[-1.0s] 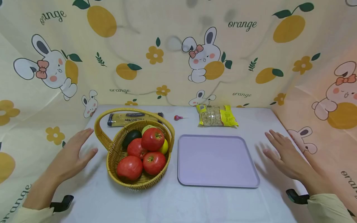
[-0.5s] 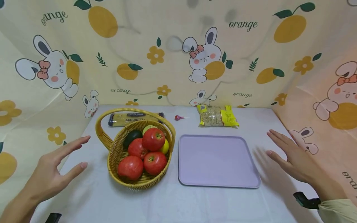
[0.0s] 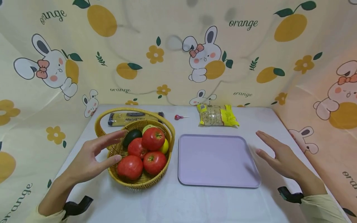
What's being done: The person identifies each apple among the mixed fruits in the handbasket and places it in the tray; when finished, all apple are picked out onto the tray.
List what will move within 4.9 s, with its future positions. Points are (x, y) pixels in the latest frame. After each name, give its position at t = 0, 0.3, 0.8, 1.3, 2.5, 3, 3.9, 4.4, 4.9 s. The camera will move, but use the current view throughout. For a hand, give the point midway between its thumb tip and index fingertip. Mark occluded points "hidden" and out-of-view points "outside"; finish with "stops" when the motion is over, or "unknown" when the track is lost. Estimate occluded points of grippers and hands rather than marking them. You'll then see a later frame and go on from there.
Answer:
red apple: (153, 139) (153, 139) (153, 139) (154, 138) (190, 153) (230, 137) (229, 142) stops
left hand: (128, 144) (143, 137) (157, 134) (160, 135) (194, 149) (234, 134) (234, 139) (232, 141) (237, 138)
right hand: (259, 142) (255, 140) (249, 141) (246, 147) stops

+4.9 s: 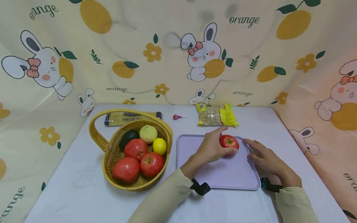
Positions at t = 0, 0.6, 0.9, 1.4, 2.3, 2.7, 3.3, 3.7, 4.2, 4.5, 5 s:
red apple: (152, 164) (152, 164) (152, 164) (152, 164) (152, 165) (151, 154) (178, 162) (206, 163) (228, 166) (233, 168) (233, 169)
left hand: (237, 139) (212, 162) (179, 163) (153, 161) (157, 165) (158, 154) (186, 161) (214, 163) (235, 165) (240, 168) (239, 168)

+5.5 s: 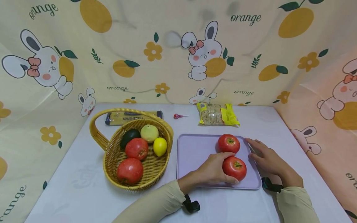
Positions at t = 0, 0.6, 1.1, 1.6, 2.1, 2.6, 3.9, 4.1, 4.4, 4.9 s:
red apple: (130, 171) (130, 171) (130, 171) (137, 173) (143, 171) (145, 167) (214, 148) (217, 144) (213, 142) (207, 145)
left hand: (240, 168) (203, 165) (135, 168) (143, 172) (149, 170) (151, 165) (220, 146) (223, 142) (219, 138) (212, 142)

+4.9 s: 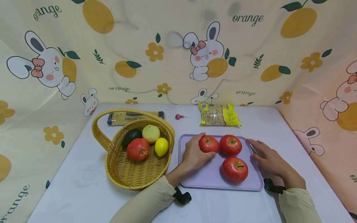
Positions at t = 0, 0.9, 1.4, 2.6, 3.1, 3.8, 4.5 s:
red apple: (138, 149) (138, 149) (138, 149) (145, 156) (145, 153) (178, 167) (208, 171)
left hand: (213, 143) (205, 152) (142, 147) (151, 154) (152, 151) (185, 166) (215, 170)

